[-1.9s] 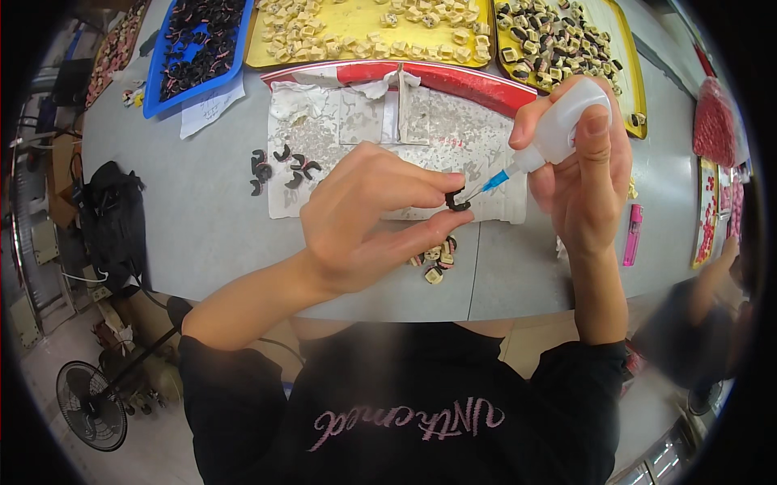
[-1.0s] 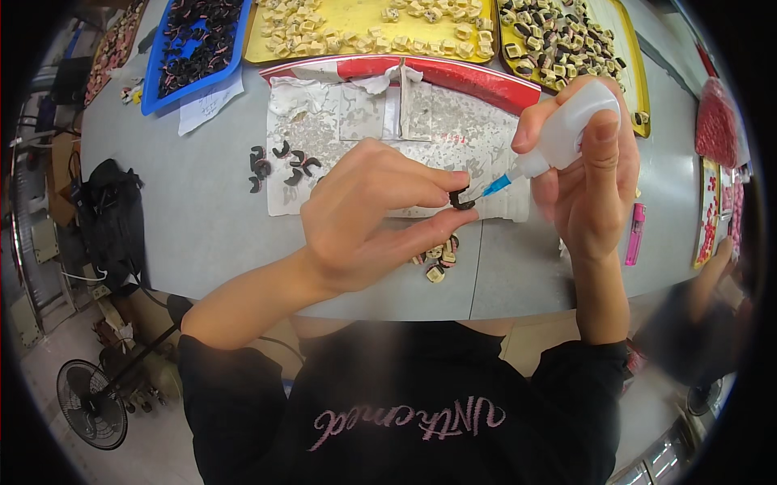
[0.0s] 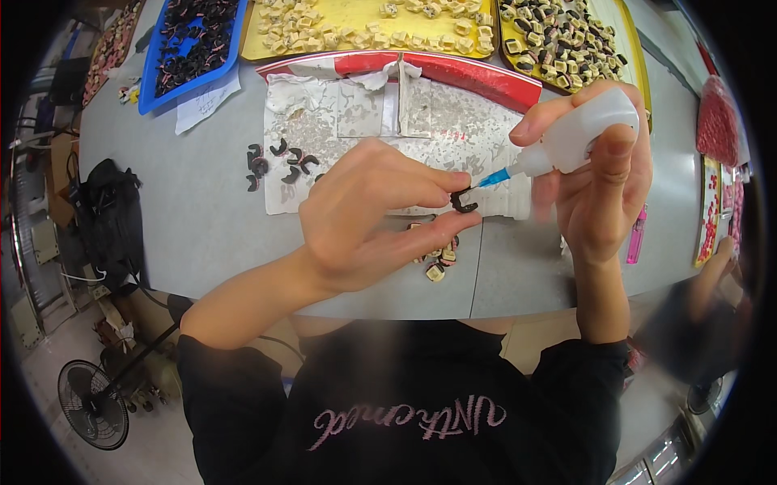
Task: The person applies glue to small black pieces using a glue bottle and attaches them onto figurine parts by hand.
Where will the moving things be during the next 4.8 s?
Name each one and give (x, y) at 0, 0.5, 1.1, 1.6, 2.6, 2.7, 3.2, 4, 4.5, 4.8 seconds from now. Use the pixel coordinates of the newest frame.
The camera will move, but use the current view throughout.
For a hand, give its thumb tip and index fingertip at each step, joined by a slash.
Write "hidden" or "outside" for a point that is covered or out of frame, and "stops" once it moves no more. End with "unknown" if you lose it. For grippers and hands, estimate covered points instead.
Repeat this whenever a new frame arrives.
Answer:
glue bottle with blue nozzle: (578, 133) (584, 133) (586, 137) (539, 139) stops
black C-shaped piece: (461, 202) (461, 202) (459, 202) (401, 172) (440, 181) (448, 182) (449, 182) (466, 235) (452, 270) (449, 272)
cream figurine head: hidden hidden hidden hidden (609, 117) (602, 91) (472, 176) (474, 237) (462, 270) (459, 272)
left hand: (453, 221)/(442, 195) (452, 218)/(440, 194) (451, 218)/(438, 194) (419, 190)/(358, 182) (445, 194)/(422, 186) (450, 192)/(427, 187) (448, 202)/(410, 191) (461, 249)/(466, 227) (455, 300)/(452, 258) (455, 309)/(453, 261)
right hand: (641, 134)/(575, 89) (644, 134)/(581, 89) (647, 144)/(582, 93) (527, 149)/(541, 117) (606, 122)/(611, 110) (597, 105)/(605, 91) (483, 190)/(476, 154) (480, 250)/(492, 162) (468, 289)/(481, 195) (467, 289)/(483, 198)

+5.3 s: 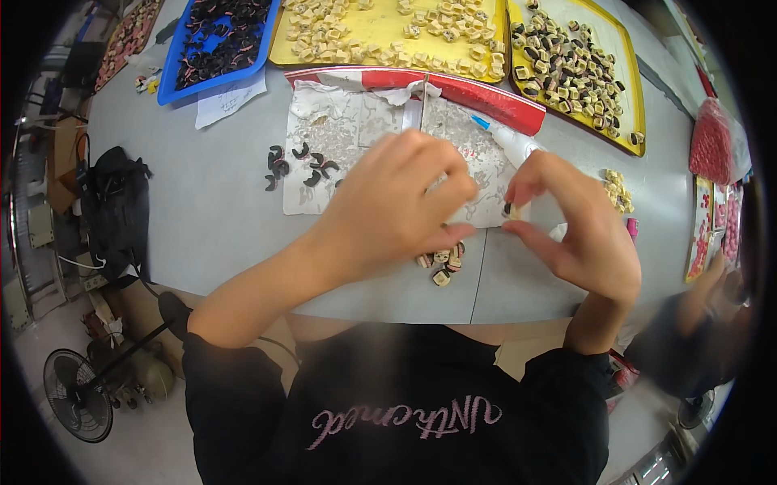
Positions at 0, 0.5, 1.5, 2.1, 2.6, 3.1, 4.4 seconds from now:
glue bottle with blue nozzle: (516, 145) (521, 148) (584, 116) (573, 144) (563, 148) (560, 148) (568, 148)
black C-shaped piece: (507, 210) (481, 245) stops
cream figurine head: (514, 213) (486, 243) stops
black C-shaped piece: hidden hidden (459, 190) (466, 199) (468, 205) stops
left hand: (455, 225)/(463, 195) (416, 204)/(412, 186) (453, 202)/(456, 189) (460, 211)/(461, 176) (464, 219)/(469, 182) stops
right hand: (520, 230)/(532, 203) (518, 192)/(543, 165) (596, 97)/(573, 83) (609, 133)/(554, 111) (593, 133)/(552, 119) (591, 135)/(545, 119) (602, 142)/(552, 119)

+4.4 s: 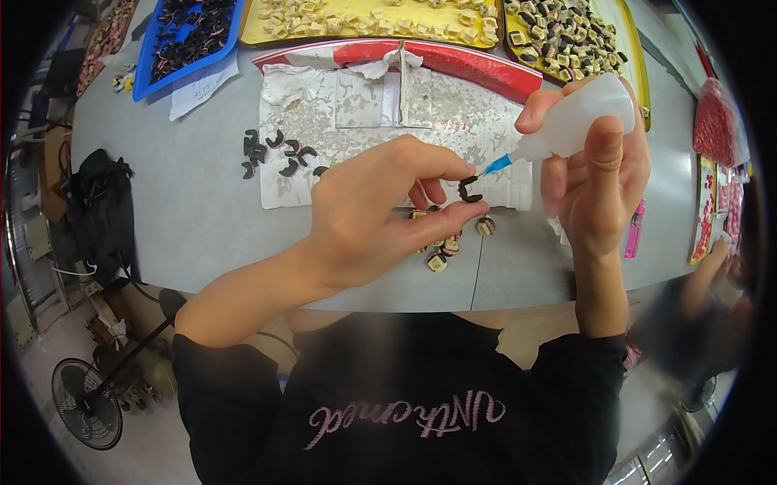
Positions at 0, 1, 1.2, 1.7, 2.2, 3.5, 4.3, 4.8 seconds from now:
glue bottle with blue nozzle: (579, 119) (611, 79) (534, 140) (516, 118) stops
black C-shaped piece: (467, 189) (464, 184) (453, 172) (460, 171) (454, 176) (458, 179) (467, 229) (462, 251)
cream figurine head: hidden hidden hidden (626, 148) (570, 127) (471, 177) (478, 229) (472, 251)
left hand: (466, 204)/(464, 161) (460, 202)/(452, 155) (447, 190)/(430, 153) (456, 182)/(446, 146) (458, 189)/(443, 158) (458, 183)/(447, 157) (469, 227)/(473, 209) (465, 257)/(466, 232)
right hand: (620, 113)/(558, 86) (647, 92)/(596, 45) (531, 155)/(545, 122) (610, 161)/(623, 138) (566, 137)/(572, 125) (478, 176)/(477, 152) (482, 234)/(490, 149) (478, 256)/(490, 162)

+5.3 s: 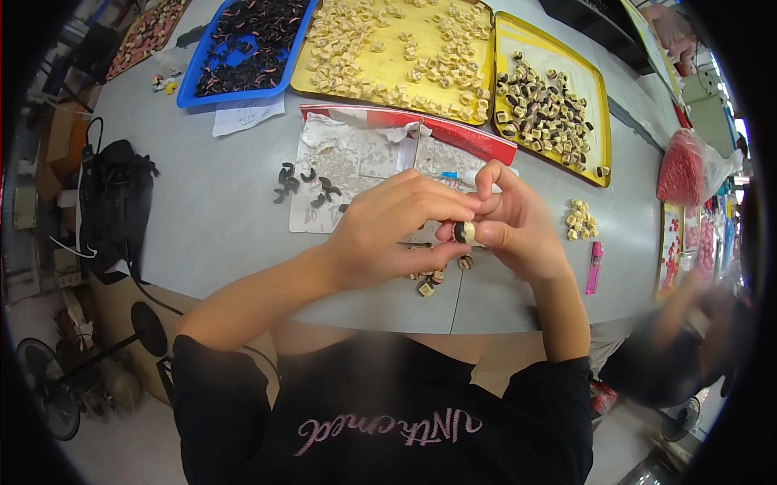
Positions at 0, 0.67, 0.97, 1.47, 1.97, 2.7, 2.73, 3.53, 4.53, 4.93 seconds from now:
glue bottle with blue nozzle: (495, 179) (495, 179) (495, 179) (491, 179) (491, 185) (508, 164) (515, 157) (554, 154) (531, 173) (532, 172)
black C-shaped piece: (459, 232) (456, 247) (467, 251) stops
cream figurine head: (469, 232) (462, 247) (472, 251) stops
black C-shaped piece: hidden hidden hidden hidden (436, 175) (442, 190) (443, 191) (458, 208) (451, 214) (451, 214)
left hand: (457, 250)/(466, 220) (443, 251)/(460, 224) (391, 217)/(387, 194) (378, 208)/(384, 194) (416, 194)/(430, 185) (432, 202)/(448, 182) (432, 201)/(449, 184) (443, 218)/(466, 200) (453, 229)/(453, 195) (451, 228)/(447, 184)
right hand: (470, 234)/(479, 196) (470, 244)/(478, 200) (478, 265)/(483, 236) (499, 197)/(512, 167) (493, 205)/(504, 173) (510, 186)/(518, 153) (515, 181)/(522, 147) (589, 140)/(545, 123) (552, 161)/(533, 159) (552, 161)/(534, 160)

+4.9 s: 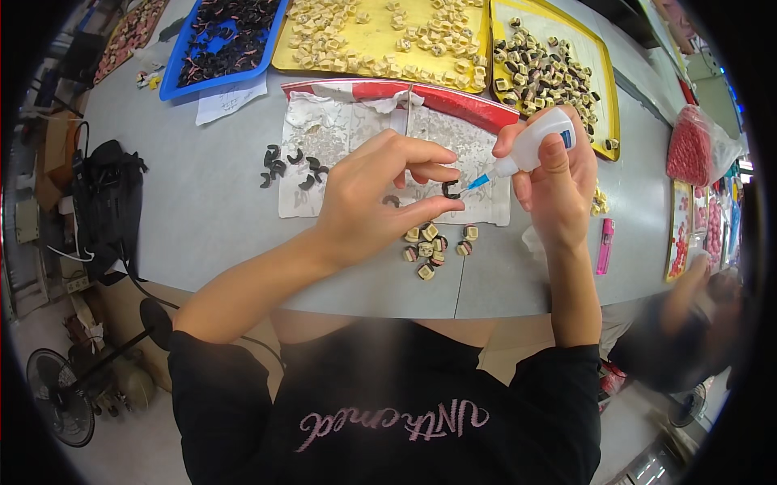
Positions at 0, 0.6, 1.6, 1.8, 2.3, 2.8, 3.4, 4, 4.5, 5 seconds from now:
glue bottle with blue nozzle: (537, 142) (540, 143) (539, 144) (559, 137) (492, 163) (494, 155) stops
black C-shaped piece: (449, 189) (451, 194) (449, 195) (450, 193) (428, 169) (435, 178) (442, 185) stops
cream figurine head: hidden hidden hidden hidden hidden (584, 177) (547, 139) (482, 169) (477, 163) (465, 180)
left hand: (450, 205)/(443, 157) (451, 209)/(443, 157) (450, 211)/(442, 157) (450, 210)/(440, 156) (428, 185)/(395, 136) (433, 193)/(420, 154) (444, 199)/(434, 166) stops
right hand: (558, 128)/(538, 128) (563, 130)/(539, 129) (561, 131)/(539, 129) (582, 127)/(554, 120) (489, 179)/(507, 147) (585, 182)/(585, 167) (545, 151)/(547, 129) (484, 183)/(485, 155) (479, 173)/(474, 149) (469, 188)/(467, 166)

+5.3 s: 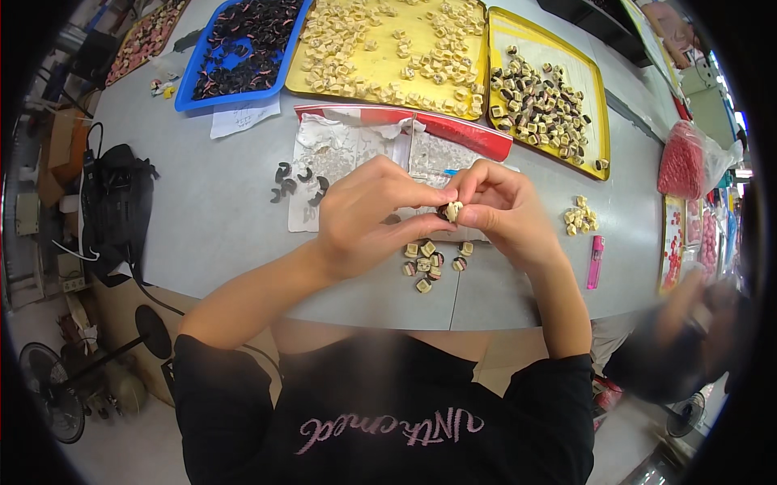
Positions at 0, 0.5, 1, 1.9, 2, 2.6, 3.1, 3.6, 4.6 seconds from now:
glue bottle with blue nozzle: (484, 178) (484, 178) (484, 178) (484, 178) (484, 178) (493, 179) (536, 143) (546, 144) (521, 166)
black C-shaped piece: (444, 212) (456, 225) (449, 255) (468, 232) (470, 229) (470, 256) stops
cream figurine head: (454, 211) (463, 225) (455, 255) (465, 221) (476, 230) (474, 254) stops
black C-shaped piece: (392, 218) hidden hidden hidden hidden hidden hidden (448, 217) (448, 215)
left hand: (442, 226)/(442, 194) (449, 238)/(455, 209) (450, 272)/(451, 242) (436, 270)/(445, 229) (418, 257)/(421, 215) (384, 227)/(393, 214) (423, 228)/(444, 221) (443, 232)/(456, 210) (448, 239)/(443, 191)
right hand: (457, 216)/(462, 200) (464, 235)/(481, 183) (459, 269)/(474, 199) (469, 234)/(482, 201) (482, 245)/(485, 220) (502, 197)/(508, 169) (546, 155)/(537, 124) (579, 132)/(538, 131) (547, 149)/(517, 151)

